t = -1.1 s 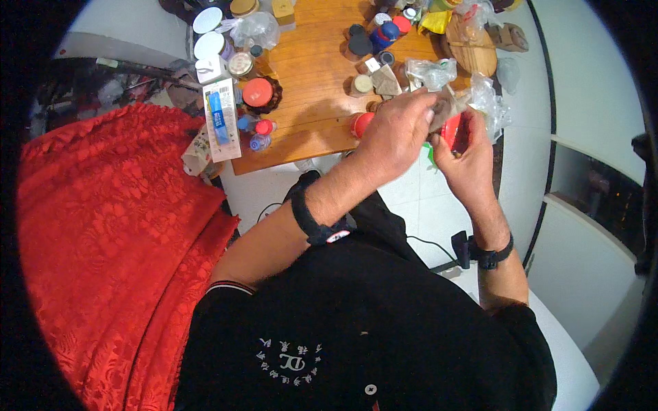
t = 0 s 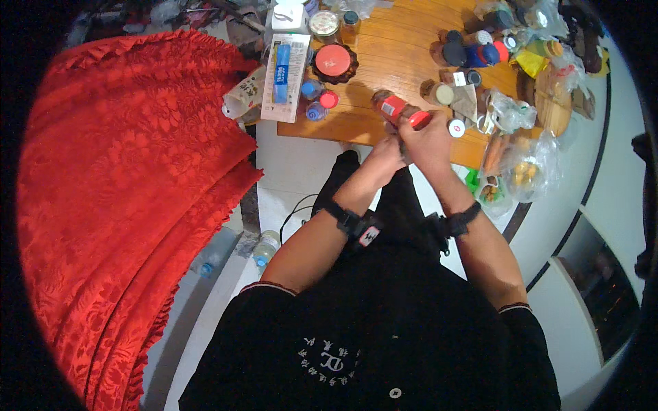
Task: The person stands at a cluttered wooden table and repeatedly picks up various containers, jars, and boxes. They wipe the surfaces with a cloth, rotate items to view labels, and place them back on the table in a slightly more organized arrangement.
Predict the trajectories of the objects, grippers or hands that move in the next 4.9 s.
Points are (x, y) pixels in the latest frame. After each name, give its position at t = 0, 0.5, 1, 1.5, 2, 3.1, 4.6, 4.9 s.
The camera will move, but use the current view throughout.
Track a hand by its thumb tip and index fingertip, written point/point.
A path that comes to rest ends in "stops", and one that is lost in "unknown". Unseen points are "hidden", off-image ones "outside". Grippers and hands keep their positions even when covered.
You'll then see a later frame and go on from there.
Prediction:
grey-beige wiping cloth: (403, 150) (342, 179) (339, 179) (341, 180) (348, 172) (369, 172) hidden (399, 150)
small sauce jar with red lid and red label: (401, 110) (362, 96) (351, 96) stops
purple-label jar with black lid: (450, 53) (450, 53) (450, 53) (450, 53) (450, 53) (453, 54) (417, 154) (404, 183)
left hand: (400, 131)/(413, 131) (337, 174)/(348, 175) (335, 176)/(345, 178) (338, 176)/(347, 178) (346, 170)/(354, 173) (366, 172)/(372, 177) (423, 117)/(423, 126) (408, 127)/(416, 151)
right hand: (401, 118)/(427, 117) (356, 104)/(382, 95) (347, 108)/(364, 92) (345, 110)/(353, 92) (399, 98)/(414, 75) (449, 62)/(450, 41) (415, 173)/(437, 127) (417, 209)/(428, 149)

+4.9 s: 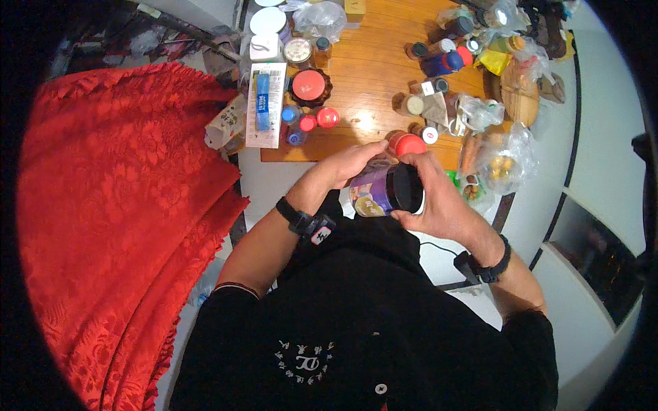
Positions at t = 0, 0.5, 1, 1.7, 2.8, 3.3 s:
grey-beige wiping cloth: (378, 162) (356, 168) (342, 174) (336, 193) (368, 185) (375, 132)
purple-label jar with black lid: (387, 191) (367, 145) (359, 103) (340, 98) stops
glass jar with cream lid: (409, 104) (409, 104) (409, 104) (409, 104) (410, 106) (427, 104)
left hand: (384, 141)/(394, 161) (355, 144)/(367, 138) (325, 164)/(344, 163) (324, 183)/(337, 186) (356, 176)/(365, 181) (362, 129)/(370, 125)
right hand: (401, 213)/(404, 158) (377, 172)/(389, 124) (362, 115)/(374, 87) (343, 117)/(342, 87) (409, 116)/(419, 100) (435, 121)/(448, 98)

